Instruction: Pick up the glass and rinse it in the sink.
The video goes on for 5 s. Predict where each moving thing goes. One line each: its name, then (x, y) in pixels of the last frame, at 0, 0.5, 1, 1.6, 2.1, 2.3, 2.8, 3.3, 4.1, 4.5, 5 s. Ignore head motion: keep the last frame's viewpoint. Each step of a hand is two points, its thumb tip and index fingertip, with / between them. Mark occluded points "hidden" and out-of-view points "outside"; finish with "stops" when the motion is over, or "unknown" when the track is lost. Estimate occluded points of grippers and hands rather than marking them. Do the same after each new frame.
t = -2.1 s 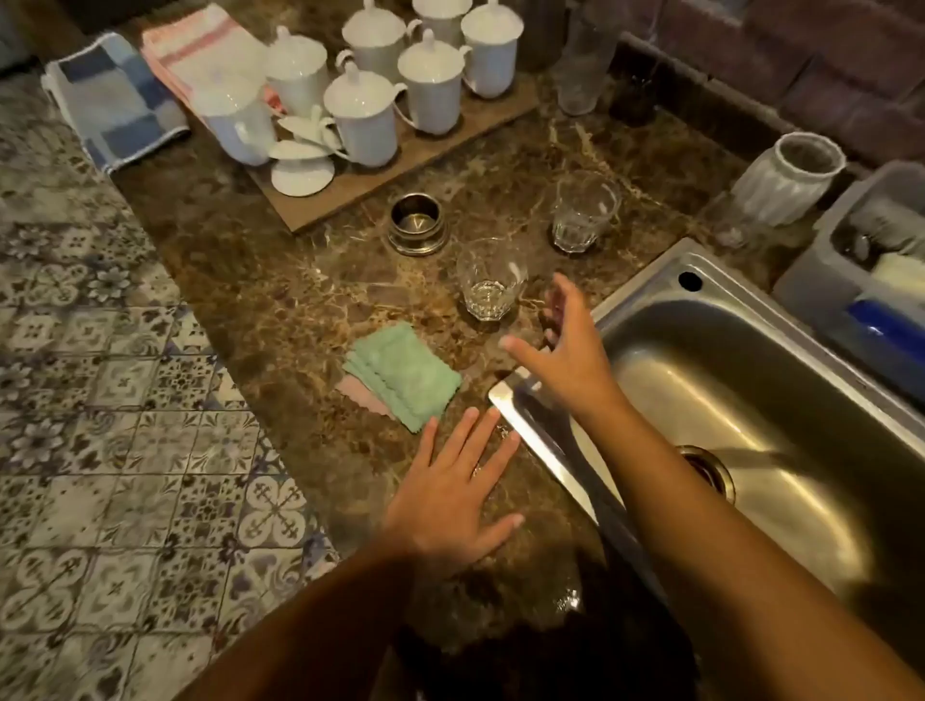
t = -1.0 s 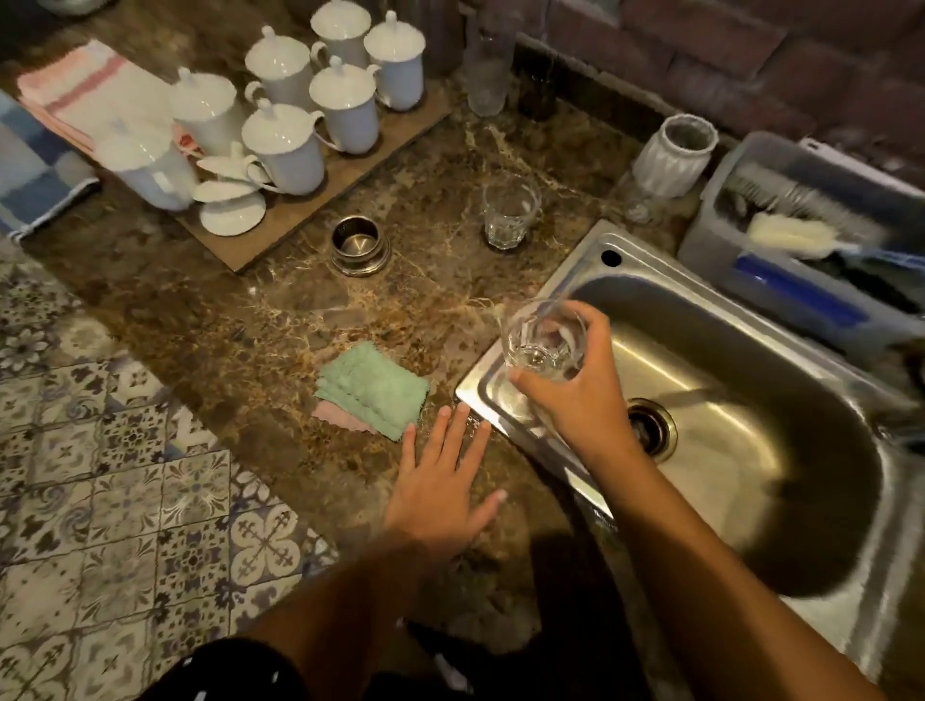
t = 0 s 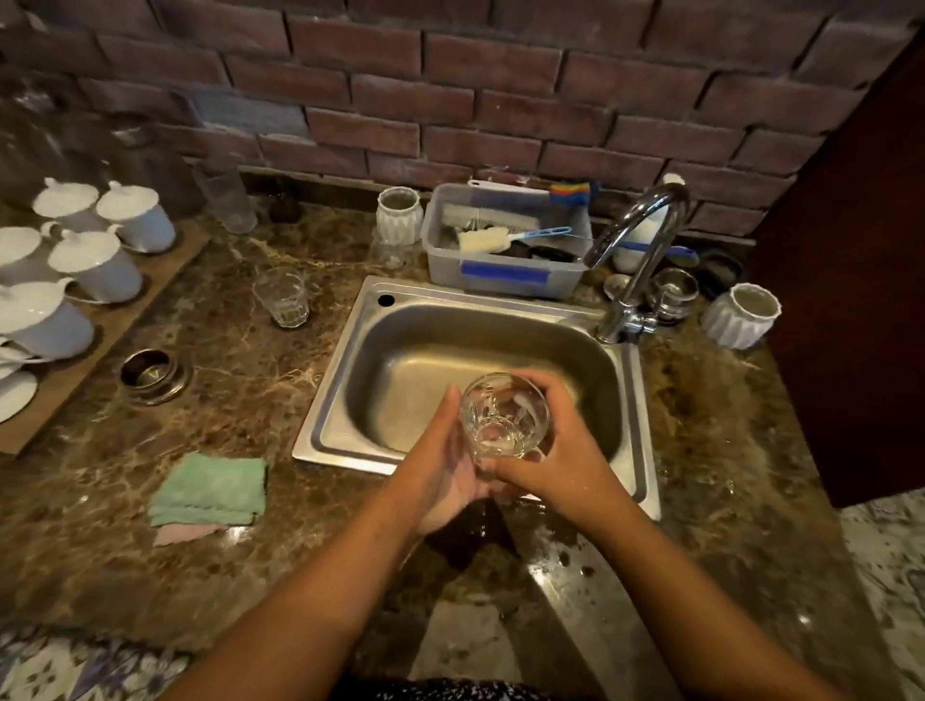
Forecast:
clear faceted drinking glass: (503, 419) (558, 387) (573, 337) (569, 326) (565, 328) (567, 326) (550, 339) (549, 340) (548, 322) stops
chrome faucet lever handle: (643, 319) (643, 319) (643, 319) (645, 315) (642, 317) (643, 313) (654, 303) (656, 277) stops
left hand: (455, 388)/(510, 407) (552, 358)/(563, 381) (560, 313)/(569, 343) (562, 295)/(567, 333) (546, 303)/(565, 331) (558, 296)/(566, 334) (533, 314)/(550, 338) (532, 320)/(554, 337) (525, 312)/(540, 324) (544, 315)/(551, 332) (539, 317)/(550, 327)
right hand: (484, 470)/(510, 380) (548, 425)/(564, 346) (621, 342)/(627, 319) (667, 285)/(640, 300) (670, 289)/(638, 308) (672, 290)/(643, 307) (646, 294)/(644, 296) (585, 305)/(580, 291) (528, 331)/(525, 344) (529, 340)/(516, 342) (529, 330)/(521, 345)

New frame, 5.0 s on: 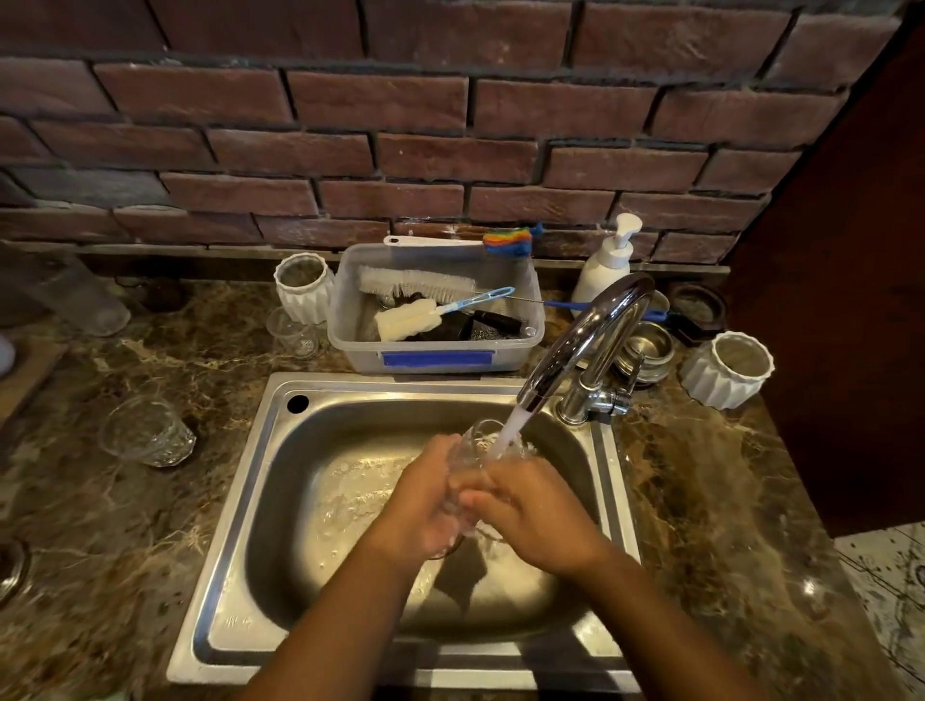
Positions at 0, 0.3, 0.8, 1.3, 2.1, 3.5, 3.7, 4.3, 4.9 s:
clear faceted drinking glass: (484, 460) (493, 464) (484, 462) (480, 449) (483, 450) (465, 461) (486, 494) (471, 465) (459, 446)
left hand: (478, 446)/(493, 463) (459, 441)/(479, 447) (452, 434)/(477, 436) (443, 432)/(472, 438) (456, 424)/(479, 432) unknown
right hand: (460, 489)/(452, 507) (471, 460)/(458, 467) (470, 452)/(455, 458) (467, 453)/(457, 468) (466, 443)/(461, 467) (482, 391)/(471, 413) (483, 399)/(493, 402) (466, 403)/(466, 426) (442, 431)/(456, 400)

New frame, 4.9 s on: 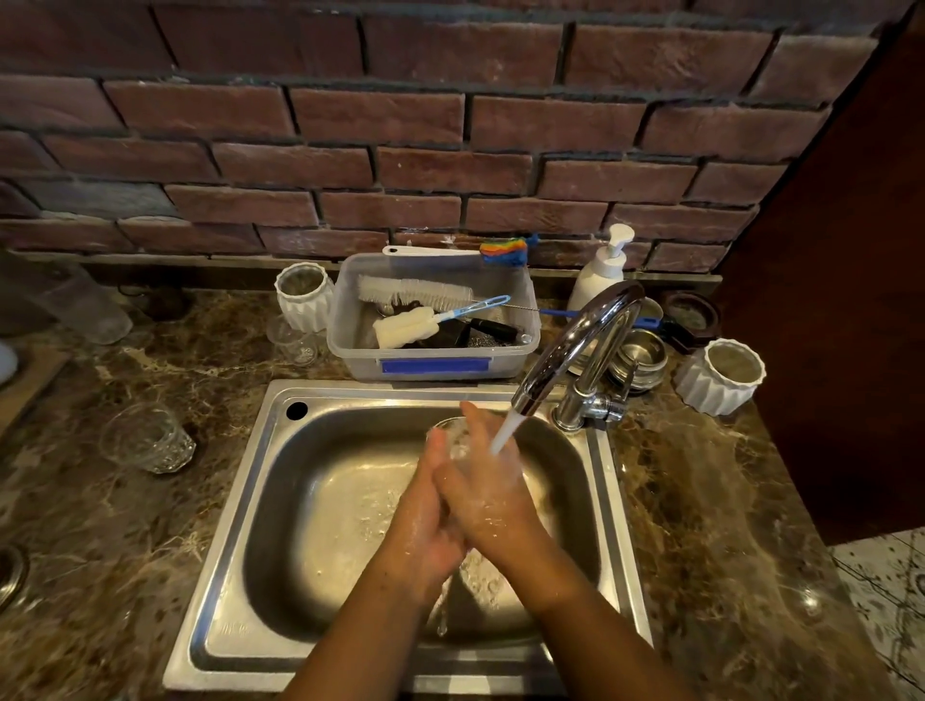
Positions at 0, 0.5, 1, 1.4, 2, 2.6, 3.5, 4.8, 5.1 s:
clear faceted drinking glass: (455, 451) (466, 470) (478, 492) (472, 483) (480, 495) (477, 474) (465, 468) (450, 482) (463, 464)
left hand: (446, 434)/(485, 436) (450, 433)/(498, 439) (461, 435)/(495, 459) (464, 446)/(507, 468) (476, 450)/(506, 461) (452, 439)/(497, 442) (468, 440)/(501, 454) (433, 455)/(458, 462) (438, 443)/(479, 464)
right hand: (437, 436)/(452, 406) (454, 431)/(462, 440) (473, 404)/(464, 413) (488, 415)/(480, 434) (494, 420)/(472, 424) (496, 403)/(487, 427) (446, 447)/(452, 438) (443, 462)/(441, 483) (441, 496)/(427, 503)

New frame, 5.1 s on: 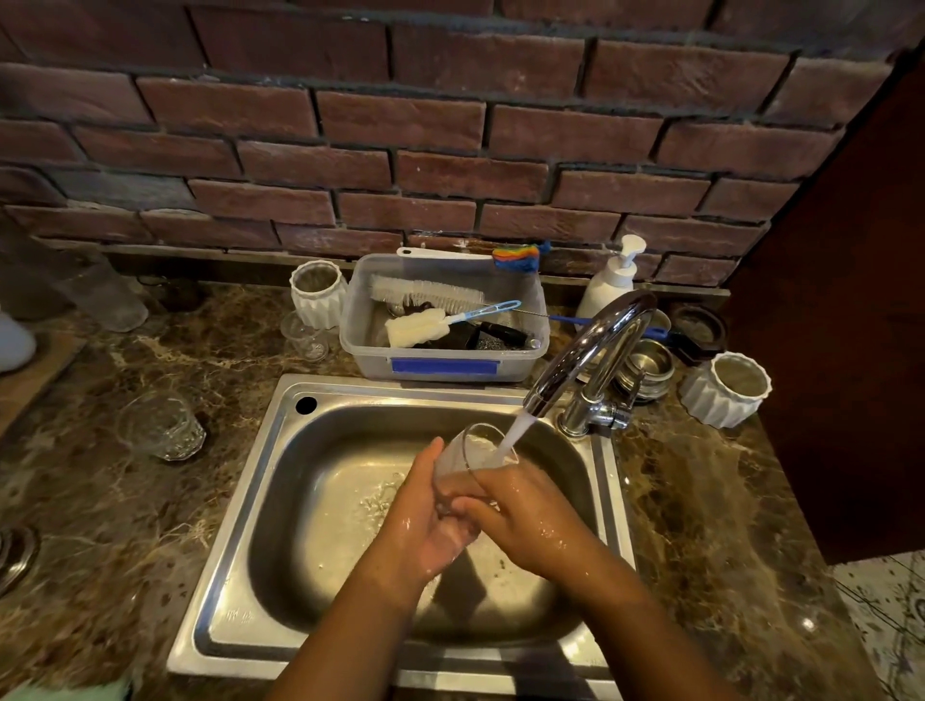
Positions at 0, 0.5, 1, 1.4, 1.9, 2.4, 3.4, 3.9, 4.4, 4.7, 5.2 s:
clear faceted drinking glass: (471, 463) (476, 465) (471, 463) (489, 477) (481, 461) (480, 458) (480, 473) (484, 460) (484, 466) stops
left hand: (447, 441)/(486, 464) (467, 449)/(492, 465) (474, 445)/(488, 460) (473, 436)/(481, 446) (446, 434)/(467, 440) (459, 431)/(478, 449) (460, 430)/(476, 439) (453, 438)/(472, 451) (464, 446)/(485, 464) (456, 429)/(469, 440) (463, 450)/(484, 462)
right hand: (450, 493)/(435, 499) (456, 496)/(437, 497) (448, 491)/(436, 491) (482, 458)/(463, 454) (462, 479)/(449, 469) (466, 472)/(451, 474) (475, 439)/(462, 447) (462, 452)/(453, 467) (448, 474)/(445, 485) (465, 448)/(456, 456) (449, 482)/(443, 487)

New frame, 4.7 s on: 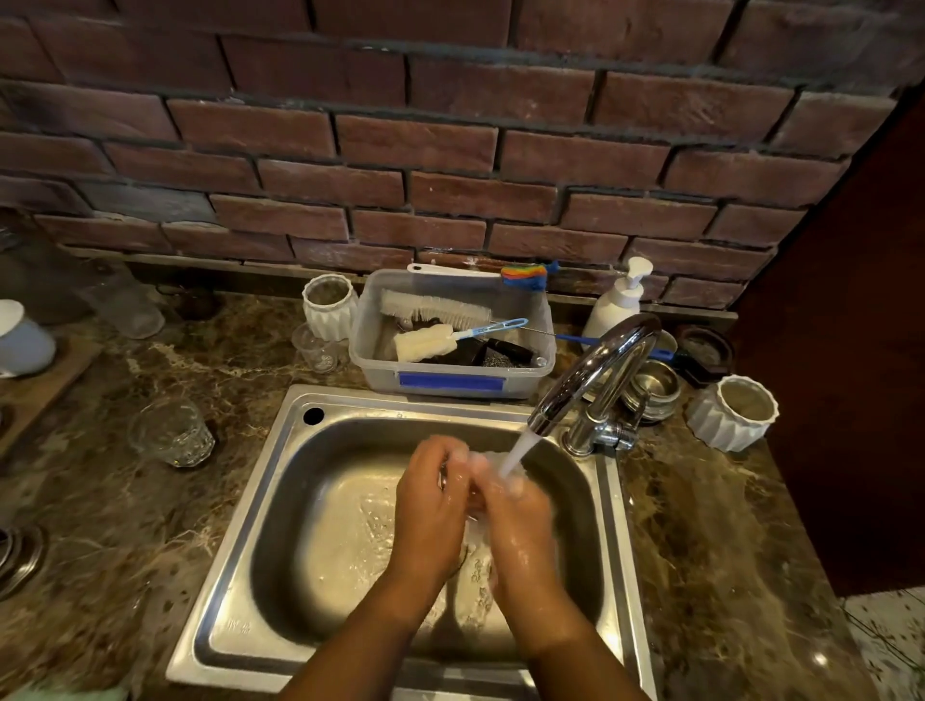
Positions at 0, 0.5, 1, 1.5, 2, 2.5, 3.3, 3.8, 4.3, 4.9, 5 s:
clear faceted drinking glass: (481, 486) (485, 485) (484, 483) (489, 482) (484, 474) (490, 470) (489, 469) (486, 488) (490, 483) (481, 468) (487, 471)
left hand: (462, 445)/(474, 456) (468, 466)/(489, 479) (473, 447)/(489, 457) (477, 444)/(483, 455) (454, 450)/(471, 465) (461, 447)/(486, 469) (472, 444)/(492, 464) (480, 438)/(488, 449) (486, 447)/(493, 456) (474, 463)/(497, 472) (481, 464)/(503, 474)
right hand: (470, 464)/(461, 471) (453, 498)/(447, 502) (480, 451)/(475, 473) (486, 451)/(471, 457) (463, 470)/(454, 486) (465, 470)/(456, 491) (459, 475)/(454, 483) (479, 453)/(471, 470) (485, 454)/(466, 461) (447, 477)/(474, 427) (454, 468)/(511, 413)

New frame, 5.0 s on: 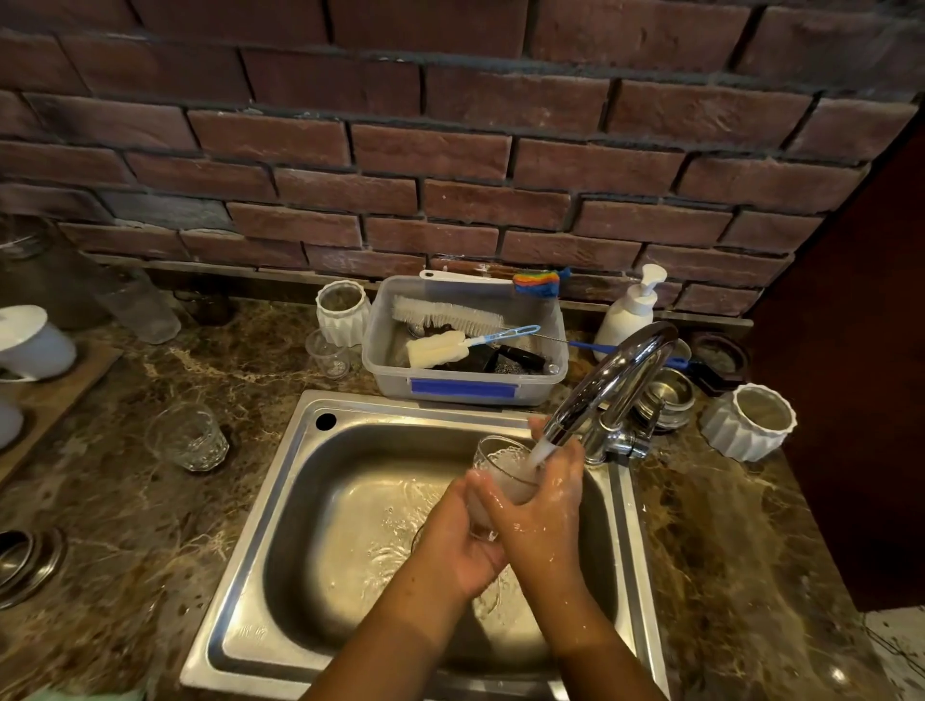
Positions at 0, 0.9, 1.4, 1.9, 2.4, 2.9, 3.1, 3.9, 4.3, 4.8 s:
clear faceted drinking glass: (500, 480) (519, 484) (518, 490) (520, 489) (507, 543) (492, 603) (488, 607) (538, 650) (614, 599) (690, 524)
left hand: (494, 473)/(515, 483) (480, 463)/(510, 474) (488, 460)/(497, 464) (490, 459)/(496, 459) (486, 467)/(482, 450) (475, 527)/(500, 546) (474, 529)/(498, 553) (512, 569)/(521, 588) outside/(501, 638) outside/(465, 679)
right hand: (467, 477)/(524, 422) (481, 525)/(526, 435) (485, 529)/(532, 439) (486, 531)/(532, 438) (494, 528)/(521, 468) (478, 551)/(476, 559) (478, 564)/(470, 568) (539, 663)/(506, 606) (625, 640)/(583, 549) (684, 561)/(681, 478)

